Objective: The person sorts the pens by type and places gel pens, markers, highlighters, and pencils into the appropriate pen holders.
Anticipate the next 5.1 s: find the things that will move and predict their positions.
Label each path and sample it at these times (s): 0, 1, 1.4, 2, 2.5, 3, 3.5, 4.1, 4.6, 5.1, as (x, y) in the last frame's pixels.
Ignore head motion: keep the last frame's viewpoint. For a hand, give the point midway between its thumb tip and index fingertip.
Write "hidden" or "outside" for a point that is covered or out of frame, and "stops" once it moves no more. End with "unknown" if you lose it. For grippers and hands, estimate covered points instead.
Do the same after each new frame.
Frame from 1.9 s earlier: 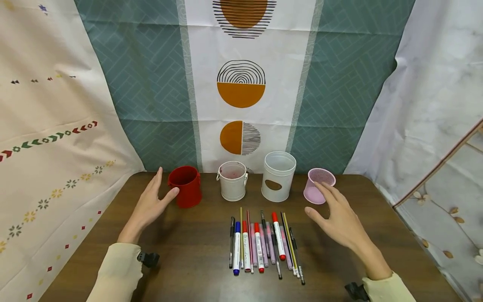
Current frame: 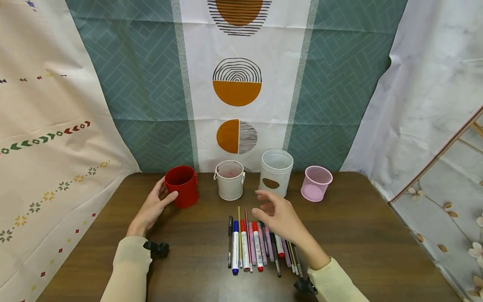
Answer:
black gel pen: (230, 242) (230, 242) (230, 242) (228, 243) (223, 242) (222, 237) (214, 219) (209, 192) (202, 174) (190, 159)
right hand: (252, 202) (235, 216) (227, 227) (226, 236) (222, 239) (220, 234) (213, 222) (206, 195) (199, 176) (187, 161)

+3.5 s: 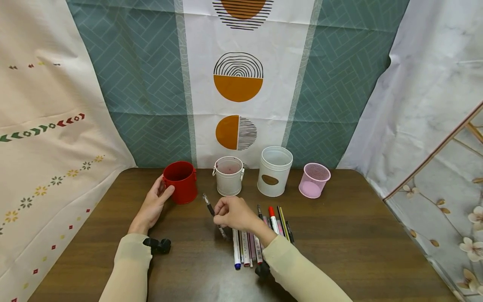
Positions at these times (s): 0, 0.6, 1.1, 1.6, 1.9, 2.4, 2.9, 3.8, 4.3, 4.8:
black gel pen: (214, 216) (210, 188) (203, 170) (190, 155) (186, 154) (186, 159) (186, 161) (173, 173) stops
right hand: (213, 219) (207, 191) (200, 173) (188, 157) (183, 156) (184, 162) (183, 164) (192, 164) (214, 177) (239, 188)

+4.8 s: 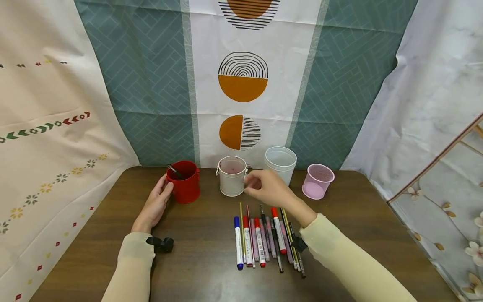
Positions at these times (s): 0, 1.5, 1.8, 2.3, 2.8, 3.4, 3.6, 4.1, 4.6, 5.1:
black gel pen: (265, 229) (263, 226) (262, 218) (260, 205) (245, 186) (214, 167) (205, 159) (190, 151) (186, 158) (184, 166)
right hand: (243, 188) (262, 215) (258, 208) (256, 196) (244, 177) (214, 159) (205, 151) (189, 142) (183, 150) (182, 161)

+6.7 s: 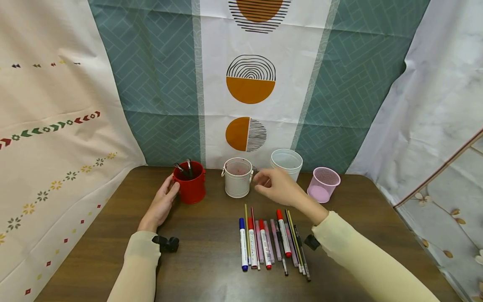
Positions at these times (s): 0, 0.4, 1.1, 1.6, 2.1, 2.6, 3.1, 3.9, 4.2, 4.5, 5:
black gel pen: (281, 247) (281, 247) (281, 247) (284, 246) (284, 245) (280, 230) (271, 210) (246, 179) (232, 170) (222, 162) (208, 152)
right hand: (253, 186) (272, 209) (279, 232) (278, 236) (278, 237) (275, 224) (269, 208) (244, 178) (231, 169) (220, 161) (206, 150)

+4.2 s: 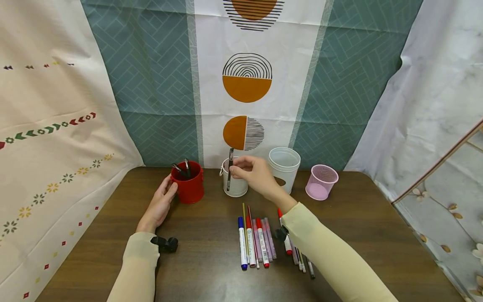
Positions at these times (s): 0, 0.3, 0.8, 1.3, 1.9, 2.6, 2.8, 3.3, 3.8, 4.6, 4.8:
black gel pen: (229, 169) (219, 162) (205, 152) (194, 150) (193, 157) (191, 168) stops
right hand: (229, 168) (217, 160) (203, 150) (193, 148) (191, 156) (190, 162) (193, 160) (224, 160) (267, 181) (301, 224) (303, 232)

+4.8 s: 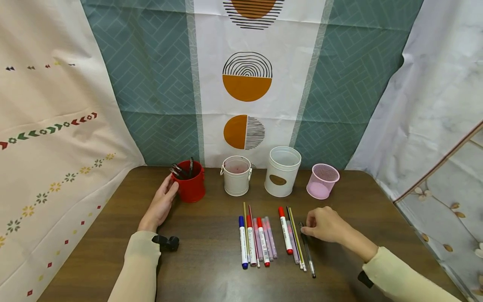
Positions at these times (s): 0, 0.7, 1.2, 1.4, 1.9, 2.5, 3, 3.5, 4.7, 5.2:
black gel pen: (308, 249) (315, 249) (313, 244) (310, 240) (301, 225) (276, 200) (255, 186) (234, 173) (193, 150) (192, 157)
right hand: (304, 231) (304, 238) (302, 235) (300, 231) (296, 216) (275, 191) (257, 178) (236, 166) (192, 143) (191, 151)

